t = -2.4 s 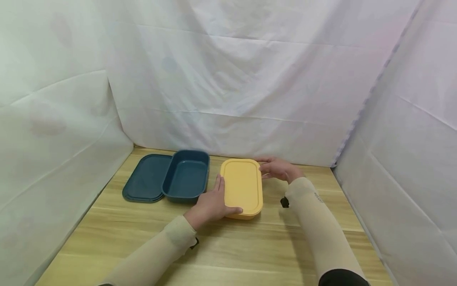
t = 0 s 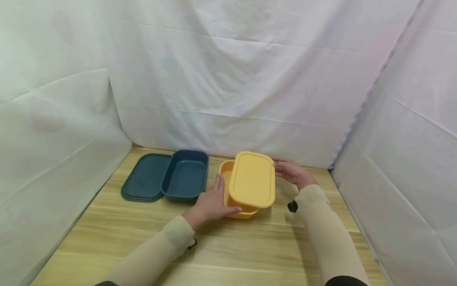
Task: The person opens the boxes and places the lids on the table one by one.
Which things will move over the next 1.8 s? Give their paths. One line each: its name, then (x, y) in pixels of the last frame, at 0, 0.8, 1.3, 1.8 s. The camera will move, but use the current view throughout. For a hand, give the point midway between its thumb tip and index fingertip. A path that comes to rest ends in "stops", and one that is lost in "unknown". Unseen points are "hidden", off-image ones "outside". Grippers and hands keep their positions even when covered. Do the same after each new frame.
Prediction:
right hand: (272, 162) (276, 162) (279, 161) (281, 160)

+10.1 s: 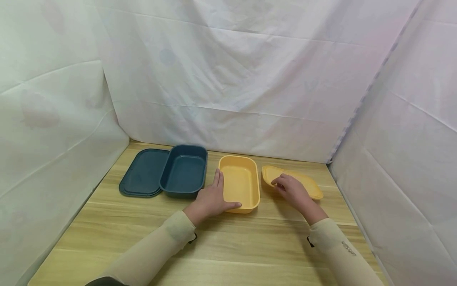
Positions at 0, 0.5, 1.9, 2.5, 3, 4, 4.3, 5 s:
right hand: (275, 188) (271, 191) (269, 195) (275, 189) (300, 186) (315, 179) (314, 180) (317, 182)

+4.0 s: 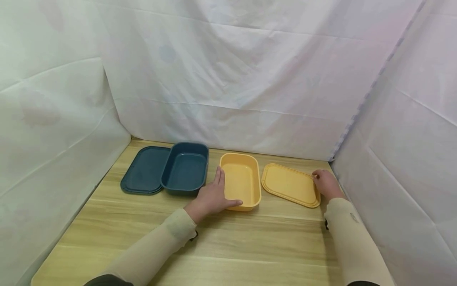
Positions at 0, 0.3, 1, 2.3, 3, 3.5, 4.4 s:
yellow box lid: (291, 185) (291, 185) (290, 185) (289, 183) (288, 180) (286, 176) (284, 177)
right hand: (316, 177) (316, 178) (319, 181) (315, 180) (317, 180) (316, 183) (310, 188)

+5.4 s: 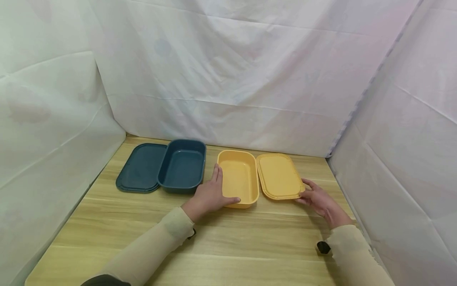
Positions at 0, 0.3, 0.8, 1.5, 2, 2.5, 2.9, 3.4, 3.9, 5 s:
left hand: (230, 184) (230, 183) (230, 184) (230, 183) (230, 184) (230, 184) (230, 183) (222, 177) (217, 177) (218, 178)
right hand: (302, 187) (301, 190) (298, 192) (295, 195) (296, 195) (295, 195) (297, 187) (273, 182) (260, 178) (258, 178)

